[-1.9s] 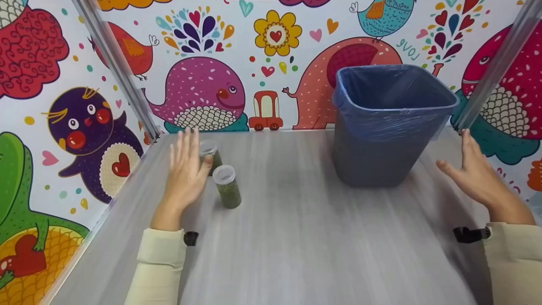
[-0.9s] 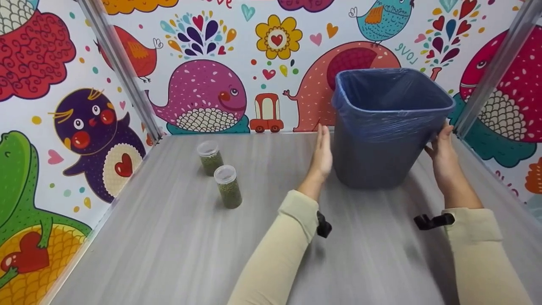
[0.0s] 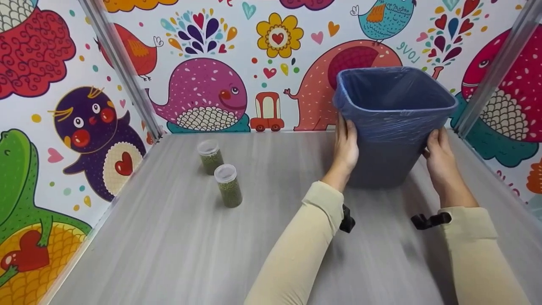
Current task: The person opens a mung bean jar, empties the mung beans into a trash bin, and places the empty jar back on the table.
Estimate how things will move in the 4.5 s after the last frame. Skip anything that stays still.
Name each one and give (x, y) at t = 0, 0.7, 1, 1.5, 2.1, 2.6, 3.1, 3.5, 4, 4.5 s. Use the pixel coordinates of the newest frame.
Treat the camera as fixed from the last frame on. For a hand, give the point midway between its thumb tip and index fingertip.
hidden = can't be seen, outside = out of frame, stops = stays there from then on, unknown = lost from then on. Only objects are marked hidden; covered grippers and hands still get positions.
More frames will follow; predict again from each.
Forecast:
blue-lined trash bin: (388, 128) (382, 129) (378, 129) (372, 130) (360, 132) (349, 135) (335, 137) (328, 140) (321, 143) (319, 148)
left hand: (345, 119) (338, 120) (334, 122) (327, 123) (314, 126) (301, 129) (288, 132) (281, 137) (274, 141) (270, 147)

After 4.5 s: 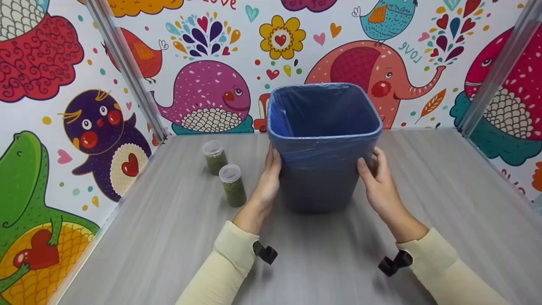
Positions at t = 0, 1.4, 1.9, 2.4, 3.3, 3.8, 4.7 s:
lidded clear jar of mung beans: (233, 186) (233, 186) (233, 186) (233, 186) (233, 190) (243, 193) (276, 205)
left hand: (274, 146) (256, 143) (222, 156) (231, 177) (240, 186) (250, 193) (288, 208)

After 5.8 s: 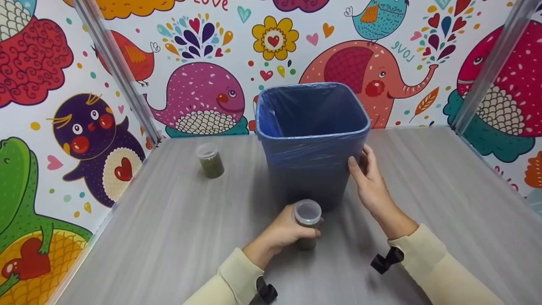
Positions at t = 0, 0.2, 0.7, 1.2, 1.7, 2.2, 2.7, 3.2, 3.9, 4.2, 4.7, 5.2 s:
right hand: (351, 153) (351, 155) (369, 149) (327, 196) (302, 214) (297, 216) stops

